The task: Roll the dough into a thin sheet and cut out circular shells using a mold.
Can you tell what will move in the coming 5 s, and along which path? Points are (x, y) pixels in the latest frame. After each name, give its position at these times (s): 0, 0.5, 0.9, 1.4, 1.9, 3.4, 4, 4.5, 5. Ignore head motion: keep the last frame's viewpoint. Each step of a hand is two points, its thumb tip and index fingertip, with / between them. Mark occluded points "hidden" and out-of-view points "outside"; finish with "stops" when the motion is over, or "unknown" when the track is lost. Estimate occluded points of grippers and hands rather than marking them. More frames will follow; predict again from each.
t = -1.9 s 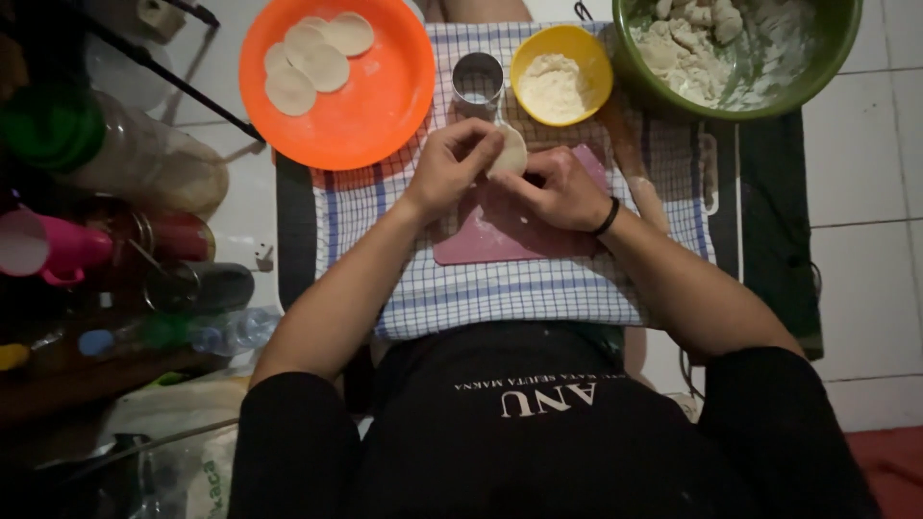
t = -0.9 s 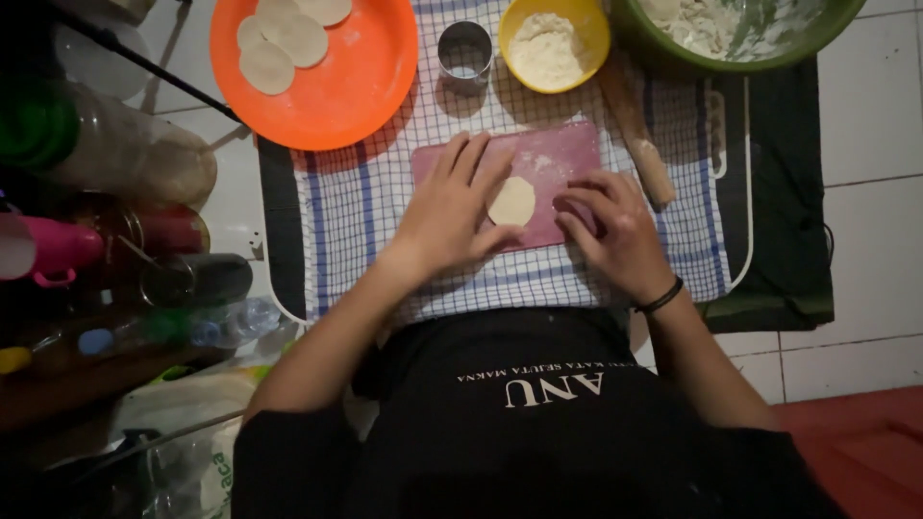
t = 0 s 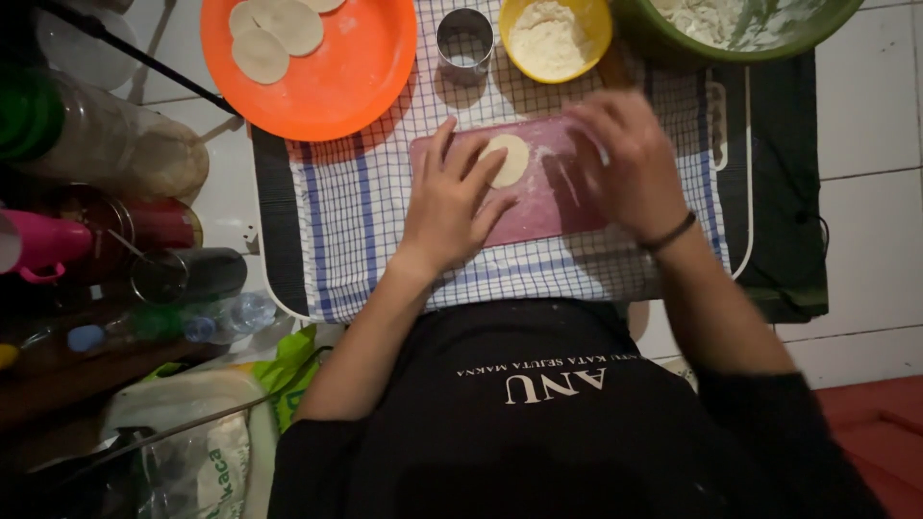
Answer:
flat round piece of dough: (505, 160) (503, 169) (504, 181) (508, 191) (499, 198) (434, 169) (433, 169) (434, 172) (451, 177)
left hand: (513, 196)/(502, 155) (513, 195)/(491, 146) (509, 184)/(496, 165) (519, 191)/(503, 168) (500, 182)/(498, 159) (419, 152)/(407, 135) (418, 153)/(408, 137) (419, 154)/(409, 138) (449, 162)/(440, 138)
right hand: (569, 134)/(568, 115) (560, 61)/(566, 75) (536, 48)/(540, 58) (536, 43)/(539, 54) (538, 44)/(535, 55) (470, 242)/(494, 162) (458, 251)/(470, 163) (482, 249)/(496, 170) (513, 235)/(509, 184)

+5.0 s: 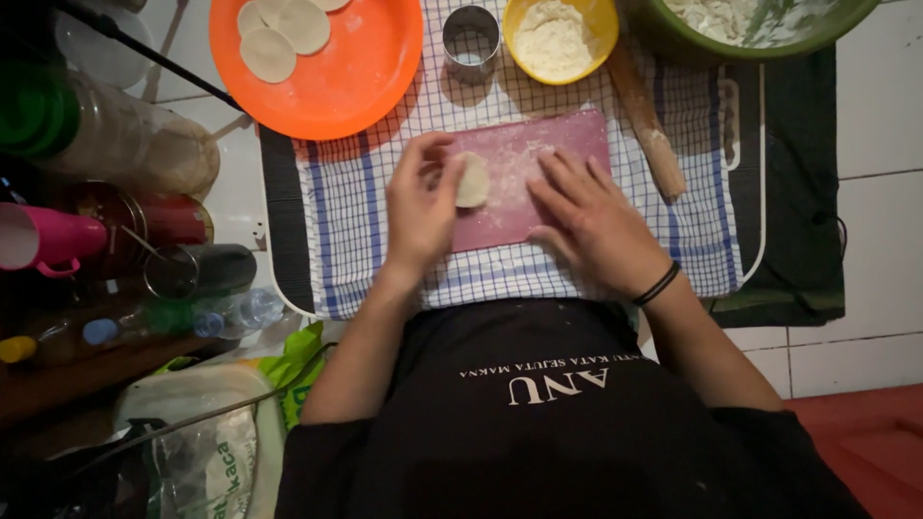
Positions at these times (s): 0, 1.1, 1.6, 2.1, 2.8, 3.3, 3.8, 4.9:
flat round piece of dough: (466, 180) (524, 178) stops
left hand: (463, 164)/(454, 140) (508, 200)/(481, 144) (532, 207)/(506, 135) (541, 205)/(536, 143) (526, 202)/(523, 162) (525, 202)/(522, 161) (518, 190)/(515, 154) (521, 197)/(521, 140)
right hand: (527, 238)/(524, 186) (547, 214)/(550, 161) (581, 152)/(593, 158) (566, 63)/(566, 61) (581, 60)/(568, 71) (577, 49)/(567, 55) (554, 53)/(568, 63) (526, 209)/(510, 170)

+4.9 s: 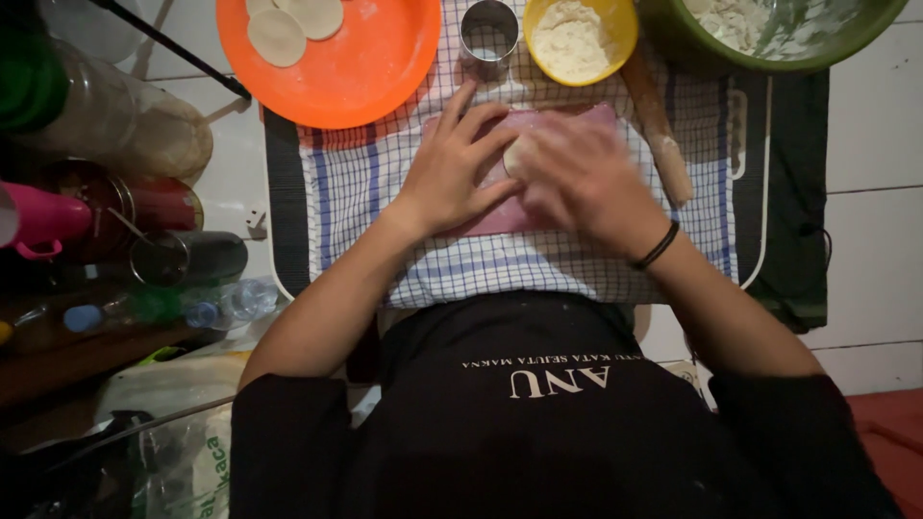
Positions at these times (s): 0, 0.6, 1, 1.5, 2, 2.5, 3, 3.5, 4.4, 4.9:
left hand: (523, 185)/(526, 126) (527, 215)/(519, 128) (530, 203)/(527, 139) (525, 187)/(520, 151) (528, 190)/(526, 147) (525, 203)/(529, 149) (504, 133)/(487, 82) (500, 128)/(481, 75) (391, 100)/(397, 51) (372, 147)/(382, 130)
right hand: (527, 197)/(513, 156) (512, 238)/(508, 163) (519, 202)/(527, 153) (520, 200)/(517, 161) (649, 136)/(683, 105) (646, 141)/(672, 116) (627, 138)/(653, 107) (635, 118)/(623, 76) (630, 126)/(634, 105) (684, 144)/(688, 128)

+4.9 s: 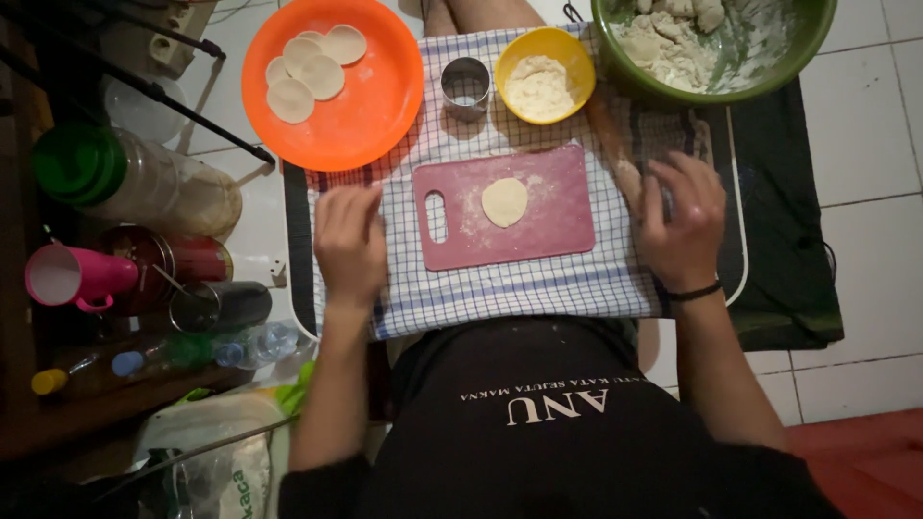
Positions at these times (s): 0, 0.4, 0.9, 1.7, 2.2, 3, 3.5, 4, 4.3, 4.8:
wooden rolling pin: (620, 159) (620, 159) (620, 159) (637, 183) (507, 219) (508, 209) (507, 215) (498, 231) (498, 240) (498, 206)
left hand: (374, 204)/(381, 190) (384, 194)/(383, 193) (386, 187)/(386, 186) (504, 216)/(488, 168) (494, 198)/(484, 155) (483, 164)/(464, 122) (493, 184)/(474, 139) (502, 226)/(481, 174) (503, 262)/(486, 208) (505, 190)/(476, 136)
right hand: (652, 181)/(653, 167) (660, 173)/(659, 183) (648, 172)/(650, 178) (672, 205)/(670, 168) (540, 191)/(530, 172) (510, 196)/(525, 138) (505, 229)/(526, 152) (507, 266)/(529, 186) (515, 293)/(531, 214) (499, 225)/(526, 140)

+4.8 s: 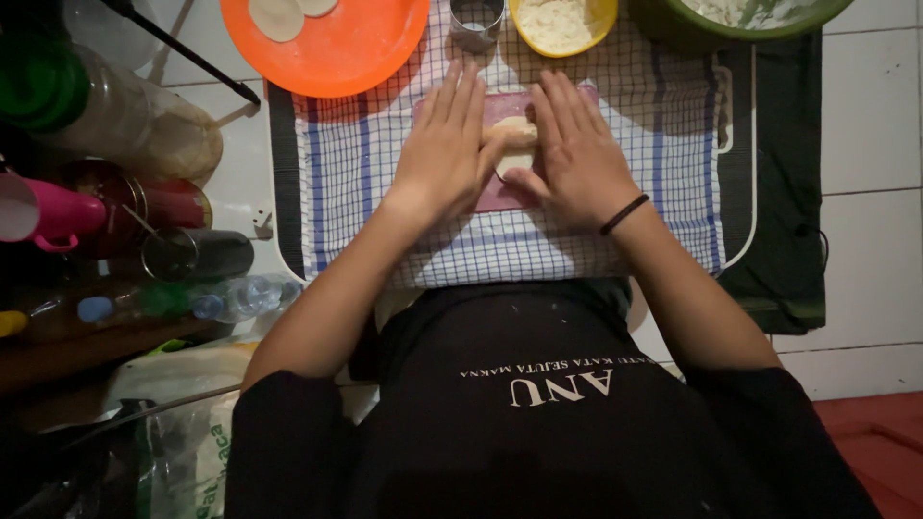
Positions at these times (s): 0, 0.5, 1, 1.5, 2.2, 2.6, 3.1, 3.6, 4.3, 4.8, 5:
wooden rolling pin: (515, 136) (518, 171) (515, 139) (514, 150) (513, 163) (513, 131) (511, 158) (516, 123) (518, 161) (574, 125) (588, 118)
left hand: (509, 144)/(481, 83) (514, 221)/(494, 159) (515, 157)/(487, 92) (519, 178)/(492, 113) (516, 208)/(490, 143) (505, 141)/(482, 79) (514, 197)/(495, 129) (510, 107)/(488, 74) (522, 204)/(500, 142) (485, 187)/(470, 91) (502, 185)/(522, 94)
right hand: (501, 181)/(534, 90) (517, 258)/(541, 169) (509, 192)/(534, 100) (510, 215)/(536, 131) (509, 237)/(536, 151) (498, 181)/(524, 88) (502, 236)/(530, 141) (496, 145)/(522, 76) (518, 220)/(535, 152) (593, 161)/(600, 138) (604, 157)/(614, 134)

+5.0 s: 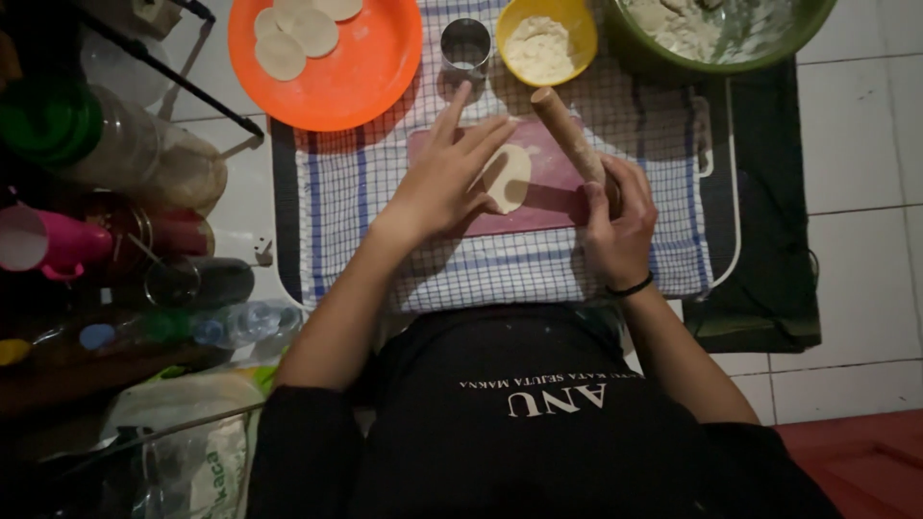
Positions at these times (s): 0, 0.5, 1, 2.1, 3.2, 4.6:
wooden rolling pin: (575, 146) (570, 149) (507, 194) (507, 181) (506, 178) (502, 164)
left hand: (496, 209)/(513, 124) (532, 205)/(513, 135) (500, 225)/(484, 169) (503, 209)/(479, 152) (507, 198)/(478, 137) (502, 181)/(472, 121)
right hand: (592, 182)/(600, 160) (588, 179)/(595, 156) (531, 209)/(528, 185) (506, 220)/(541, 149) (506, 206)/(542, 130) (497, 191)/(540, 110)

